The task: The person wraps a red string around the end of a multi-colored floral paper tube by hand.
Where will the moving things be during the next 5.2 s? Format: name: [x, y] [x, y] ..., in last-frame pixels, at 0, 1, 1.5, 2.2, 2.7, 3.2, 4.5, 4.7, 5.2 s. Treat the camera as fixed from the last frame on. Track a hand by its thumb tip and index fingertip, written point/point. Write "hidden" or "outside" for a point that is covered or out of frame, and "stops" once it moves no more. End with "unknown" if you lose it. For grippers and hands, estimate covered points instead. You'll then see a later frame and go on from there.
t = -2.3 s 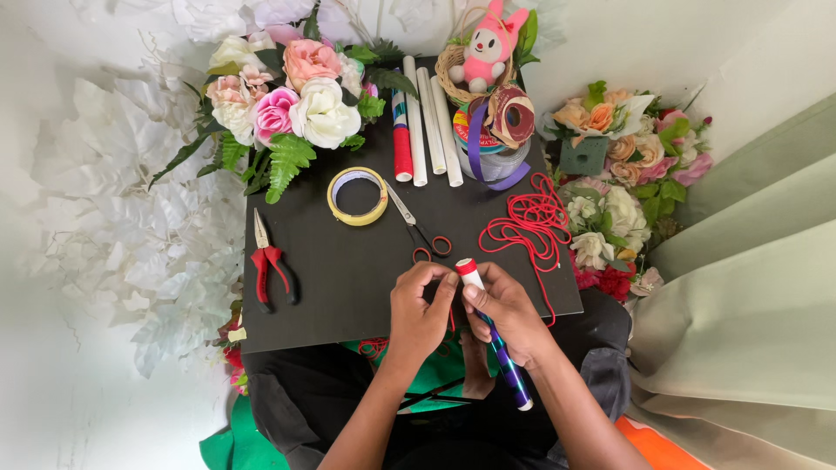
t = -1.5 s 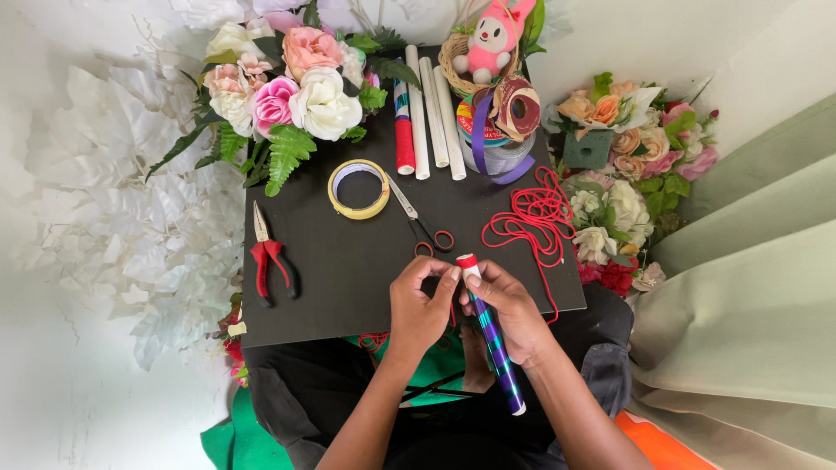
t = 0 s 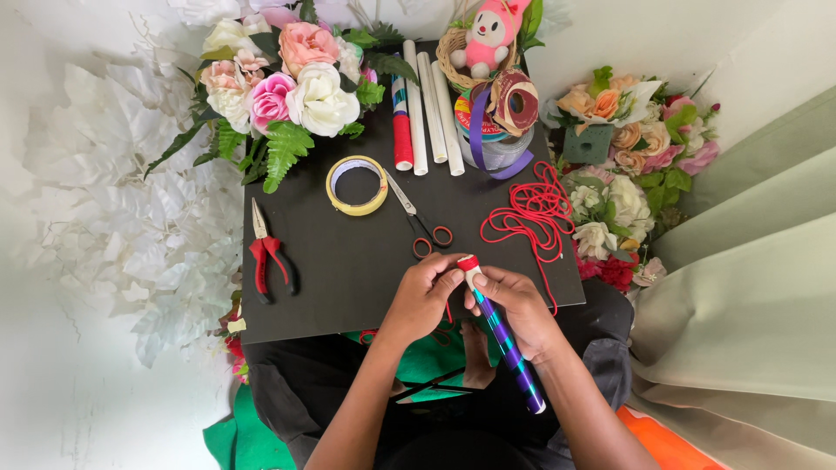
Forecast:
purple and teal wrapped paper tube: [502, 334] [484, 313] [484, 308] [478, 305] stops
red string: [448, 311] [440, 312] [437, 312] [429, 314] [430, 317] [428, 315] [422, 321] stops
left hand: [461, 270]/[473, 255] [440, 252]/[451, 241] [436, 244]/[444, 243] [431, 247]/[437, 251] [430, 246]/[437, 256] [433, 247]/[438, 254] [437, 250]/[438, 240] stops
right hand: [476, 276]/[458, 275] [450, 277]/[456, 260] [449, 264]/[452, 251] [446, 265]/[451, 240] [446, 264]/[451, 241] [451, 261]/[451, 240] [443, 274]/[447, 246] stops

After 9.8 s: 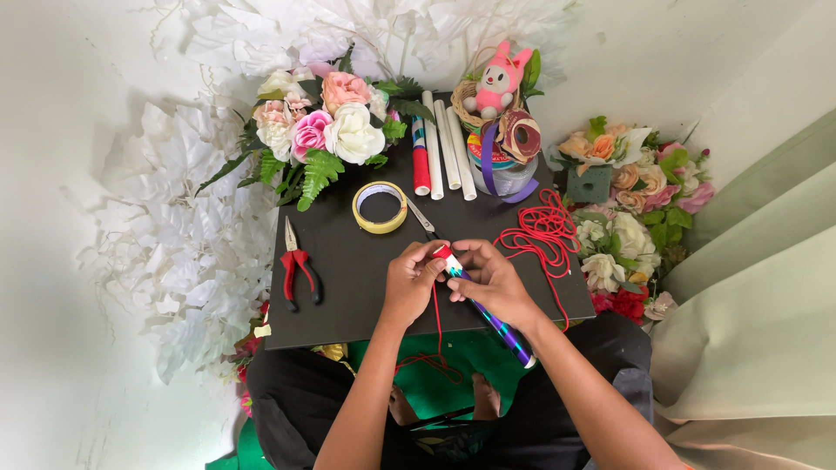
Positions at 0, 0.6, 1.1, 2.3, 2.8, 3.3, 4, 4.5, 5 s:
purple and teal wrapped paper tube: [486, 307] [484, 306] [484, 307] [487, 308] [489, 321] [484, 319] [478, 314] [464, 291] [475, 308]
red string: [439, 326] [438, 326] [439, 326] [438, 326] [443, 333] [439, 331] [432, 330] [434, 336] [426, 361]
scissors with red and black handles: [430, 230] [430, 230] [430, 230] [430, 230] [430, 230] [432, 238] [433, 235] [313, 262] [309, 263]
right hand: [452, 285]/[454, 246] [452, 282]/[453, 252] [452, 282]/[453, 251] [455, 281]/[454, 256] [476, 262]/[455, 241] [469, 262]/[456, 244] [487, 263]/[483, 232] [348, 281]/[347, 265] [346, 292]/[343, 282]

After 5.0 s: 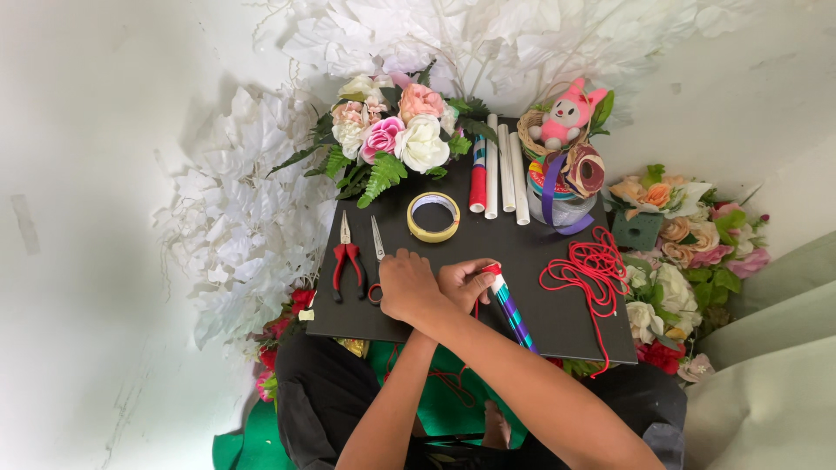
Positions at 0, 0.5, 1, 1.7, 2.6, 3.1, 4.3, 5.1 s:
purple and teal wrapped paper tube: [520, 332] [509, 306] [523, 332] stops
red string: [462, 375] [473, 353] [476, 343] [478, 345] [483, 343] stops
scissors with red and black handles: [380, 257] [435, 268] stops
left hand: [492, 275]/[494, 264] [491, 275]/[496, 264] [492, 273]/[497, 262] [499, 272]/[499, 263] [419, 229]/[414, 237] [421, 236]/[417, 240] [407, 236]/[405, 236] [404, 229]/[403, 235]
right hand: [395, 292]/[393, 282] [414, 286]/[416, 269] [494, 305]/[503, 259] stops

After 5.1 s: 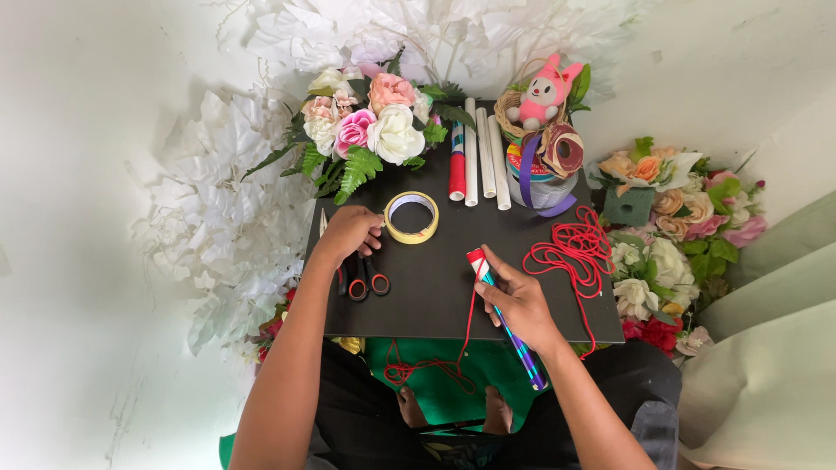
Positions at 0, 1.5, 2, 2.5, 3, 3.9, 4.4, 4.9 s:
left hand: [382, 223]/[382, 229] [382, 223]/[368, 225] [427, 234]/[430, 221] [478, 274]/[476, 282] [470, 265]/[469, 278] [468, 265]/[469, 278] [476, 261]/[476, 274] [483, 256]/[479, 249]

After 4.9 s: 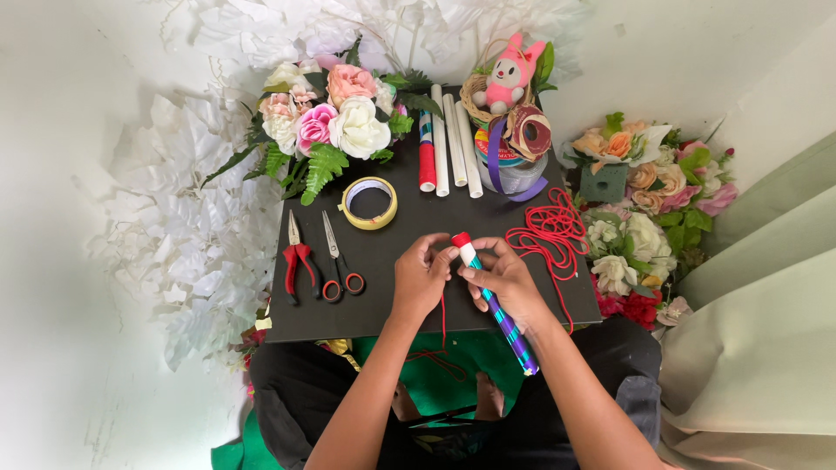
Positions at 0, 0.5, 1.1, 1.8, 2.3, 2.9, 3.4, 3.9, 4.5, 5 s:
purple and teal wrapped paper tube: [495, 304] [497, 303] [481, 276] [477, 289] [474, 294] [475, 294] [478, 293] [479, 290] [482, 295] [474, 301]
red string: [444, 322] [442, 323] [438, 322] [433, 327] [432, 326] stops
left hand: [453, 248]/[450, 240] [453, 249]/[462, 240] [427, 238]/[433, 229] [431, 242]/[436, 234] [434, 244]/[442, 232] [435, 244]/[441, 236] [435, 244]/[440, 236] [437, 244]/[439, 236] [435, 242]/[444, 257] [422, 241]/[431, 259]
right hand: [464, 273]/[471, 247] [467, 269]/[462, 248] [465, 288]/[479, 260] [469, 289]/[474, 288] [473, 295]/[469, 299] [467, 297]/[470, 294] [466, 299]/[479, 279] [471, 291]/[474, 285] [476, 289]/[474, 287] [466, 291]/[460, 290]

